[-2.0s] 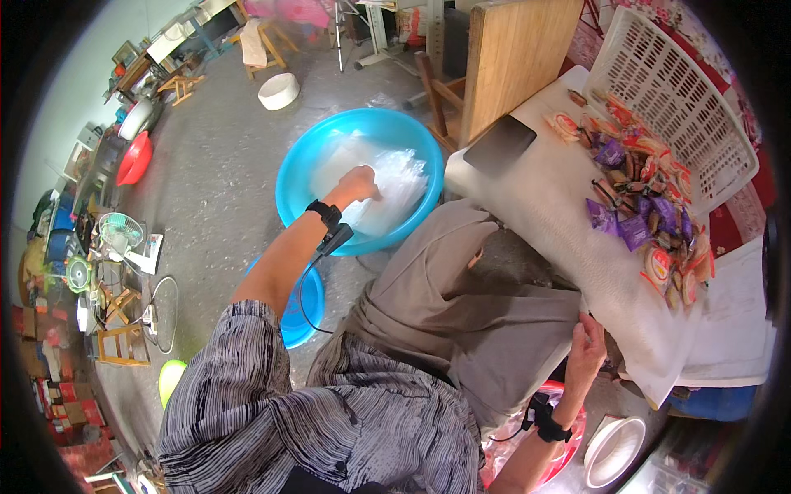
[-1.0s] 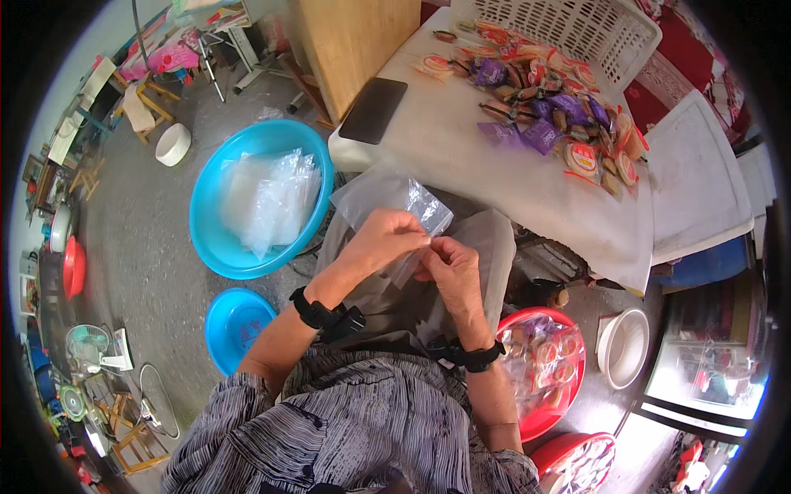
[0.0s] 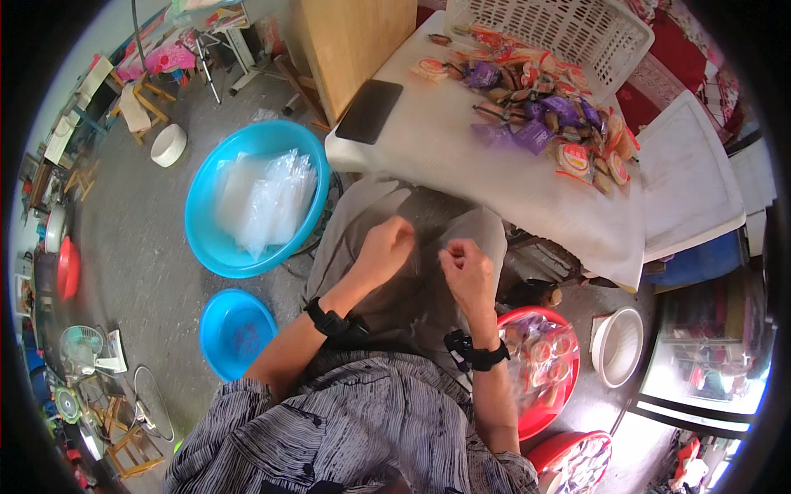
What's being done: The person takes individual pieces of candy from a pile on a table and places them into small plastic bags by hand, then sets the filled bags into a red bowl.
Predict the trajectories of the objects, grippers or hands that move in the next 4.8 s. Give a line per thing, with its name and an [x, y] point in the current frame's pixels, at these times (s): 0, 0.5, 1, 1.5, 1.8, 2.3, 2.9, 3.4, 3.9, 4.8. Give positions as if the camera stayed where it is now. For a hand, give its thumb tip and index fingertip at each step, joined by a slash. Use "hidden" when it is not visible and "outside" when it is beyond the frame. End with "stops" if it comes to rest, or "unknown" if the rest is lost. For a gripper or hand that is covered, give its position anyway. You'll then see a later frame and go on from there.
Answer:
clear plastic zip bag: [424, 241] [419, 233] [439, 229] hidden hidden hidden [437, 197] [443, 132] [446, 133] [436, 127]
left hand: [410, 237]/[410, 229] [383, 225]/[391, 220] [370, 202]/[374, 198] [368, 220]/[369, 215] [365, 222]/[369, 215] [375, 211]/[381, 205] [403, 176]/[390, 149] [416, 144]/[417, 156] [416, 143]/[419, 161] [436, 160]/[410, 138]
right hand: [445, 252]/[451, 250] [405, 280]/[409, 282] [440, 223]/[443, 217] [432, 253]/[439, 246] [429, 256]/[436, 249] [424, 248]/[427, 237] [467, 178]/[470, 184] [489, 123]/[486, 122] [480, 138]/[484, 150] [466, 153]/[471, 154]

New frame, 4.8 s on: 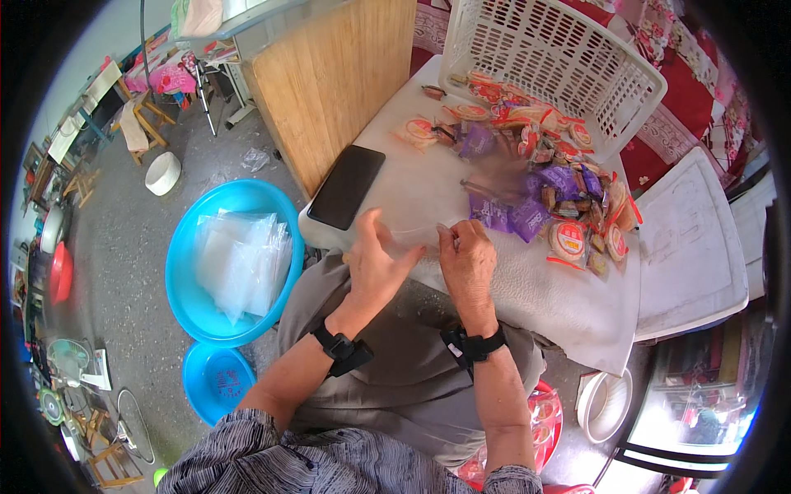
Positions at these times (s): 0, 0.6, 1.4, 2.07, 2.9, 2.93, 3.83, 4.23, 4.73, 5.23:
purple candy packet: [489, 212] [482, 208] [494, 231] [460, 234] [428, 178] stops
purple candy packet: [528, 219] [528, 219] [528, 219] [528, 219] [528, 219] [528, 219] [518, 229] [501, 240] [444, 242] [441, 214]
left hand: [415, 244]/[388, 219] [391, 238]/[392, 234] [402, 234]/[403, 235] [420, 241]/[429, 232] [407, 238]/[419, 224] [406, 238]/[418, 223] [400, 241]/[411, 228] [402, 241]/[409, 229] [406, 235]/[412, 226] [410, 240]/[416, 228]
right hand: [449, 234]/[454, 236] [477, 229]/[489, 203] [494, 255]/[510, 234] [454, 263]/[472, 241] [422, 228]/[421, 201] [422, 226]/[422, 198] [525, 235]/[551, 218] [510, 259]/[520, 249] [462, 264]/[457, 255] [430, 257]/[433, 236]

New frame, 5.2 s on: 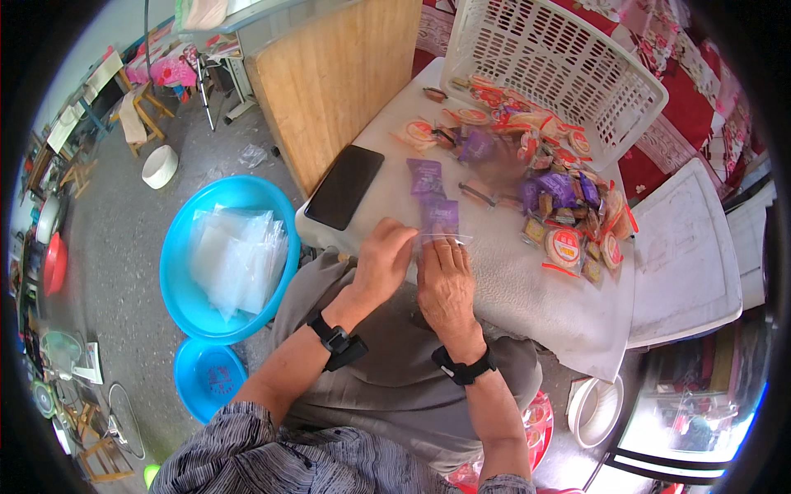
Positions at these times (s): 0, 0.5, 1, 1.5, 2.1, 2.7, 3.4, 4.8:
purple candy packet: [556, 188] [556, 188] [556, 188] [543, 197] [450, 263] [414, 213] [426, 201] [433, 223]
left hand: [407, 242]/[414, 231] [398, 239]/[408, 230] [400, 243]/[408, 234] [401, 243]/[407, 234] [408, 246]/[413, 235] [401, 253]/[416, 232] [416, 238]/[429, 214] [427, 234]/[426, 227]
right hand: [426, 260]/[430, 239] [439, 249]/[443, 244] [559, 209]/[571, 188] [560, 216]/[555, 215] [478, 266]/[475, 269] [427, 247]/[420, 243] [432, 255]/[437, 236] [461, 253]/[459, 227]

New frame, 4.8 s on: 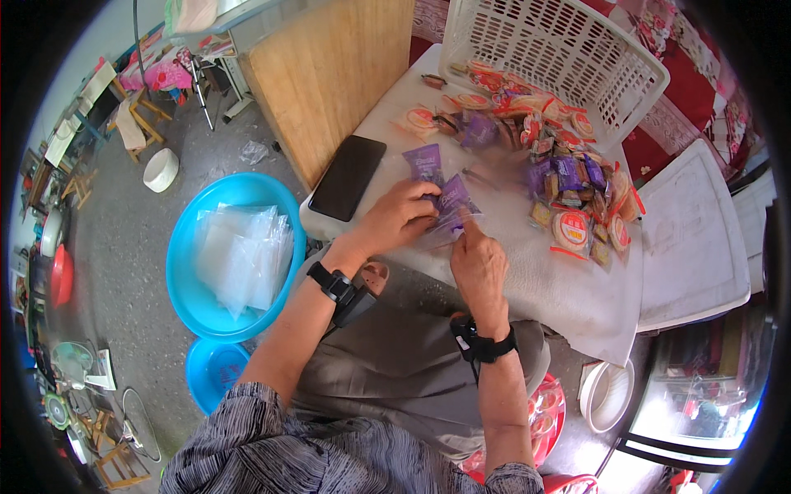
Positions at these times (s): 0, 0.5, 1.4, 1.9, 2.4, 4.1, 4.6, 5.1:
clear plastic zip bag: [433, 195] [427, 189] [434, 193] [448, 257] [492, 348] [486, 452] stops
purple candy packet: [424, 163] [417, 166] [419, 169] [435, 243] [488, 347] hidden hidden hidden
purple candy packet: [456, 198] [458, 205] [465, 220] [502, 317] [548, 400] hidden hidden hidden
purple candy packet: [438, 210] [436, 210] [435, 201] [446, 263] [482, 365] hidden hidden hidden
left hand: [432, 221]/[432, 215] [427, 229]/[435, 199] [426, 236]/[445, 218] [440, 315]/[462, 303] [446, 378]/[470, 366] [451, 378]/[476, 366] [449, 377]/[473, 362] [461, 384]/[483, 366]
right hand: [467, 239]/[465, 214] [461, 229]/[463, 213] [460, 249]/[468, 229] [480, 285]/[469, 288] [517, 368]/[510, 364] [488, 468]/[484, 464] [487, 434]/[502, 436] [497, 435]/[506, 437]

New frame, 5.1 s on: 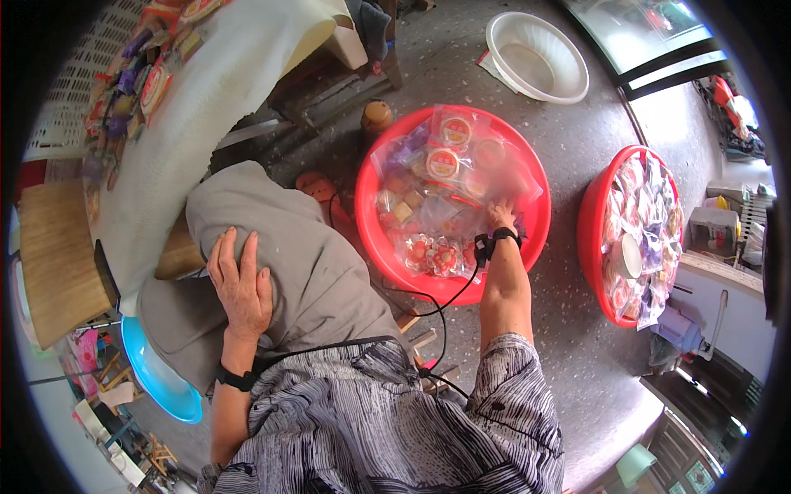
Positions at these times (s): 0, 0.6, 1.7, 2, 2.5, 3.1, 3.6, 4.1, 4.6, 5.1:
clear plastic zip bag: hidden hidden hidden [181, 337] [172, 374] [196, 338] [169, 313] [107, 249] [120, 233] [124, 233]
left hand: [262, 269]/[253, 235] [269, 267]/[259, 235] [157, 348]/[158, 348] [193, 350]/[188, 348] [156, 360]/[160, 360] [172, 330]/[175, 332] [205, 311]/[191, 311] [138, 286]/[127, 288] [149, 264]/[136, 251] [159, 254]/[141, 240]
right hand: [487, 202]/[501, 191] [489, 228]/[503, 225] [231, 215]/[220, 200] [239, 209]/[226, 195] [220, 226]/[211, 213] [193, 306]/[201, 307] [190, 283]/[167, 281] [137, 233]/[121, 221] [146, 223]/[134, 201] [122, 200]/[118, 195]

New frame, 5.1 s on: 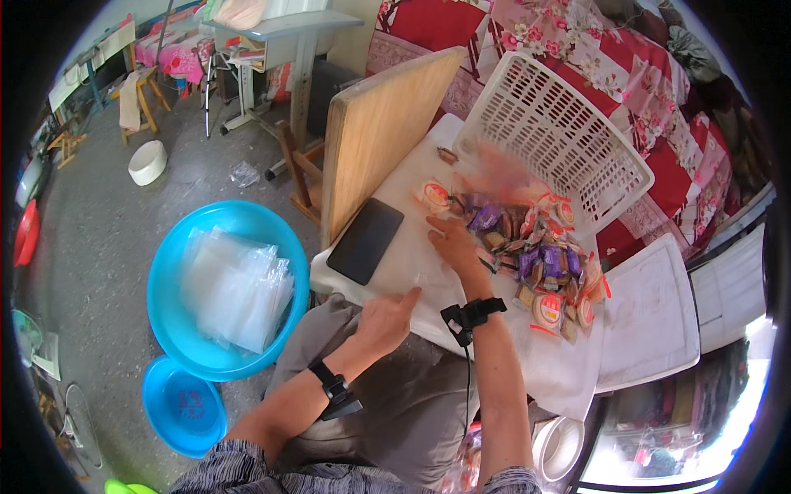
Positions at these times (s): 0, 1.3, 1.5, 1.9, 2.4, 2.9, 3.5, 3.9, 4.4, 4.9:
clear plastic zip bag: [417, 257] [420, 270] [423, 261] [431, 277] [435, 279] [436, 285] [438, 280] [438, 282] [438, 278] [425, 264]
round cracker in orange-edged wrapper: [434, 195] [429, 208] [441, 207] [509, 323] [515, 328] [483, 377] [448, 330] [449, 314] [446, 289] [427, 256]
left hand: [401, 312]/[417, 289] [404, 314]/[416, 289] [403, 310]/[413, 288] [407, 303]/[415, 281] [407, 305]/[416, 285] [415, 303]/[420, 289] [420, 314]/[436, 295] [411, 314]/[432, 288] [418, 315]/[440, 293] [414, 307]/[437, 279]
right hand: [432, 233]/[431, 219] [436, 229]/[435, 218] [458, 217]/[460, 210] [533, 314]/[527, 319] [507, 343]/[491, 355] [497, 396]/[494, 399] [469, 344]/[458, 350] [457, 352]/[457, 338] [438, 336]/[441, 321] [428, 309]/[425, 292]

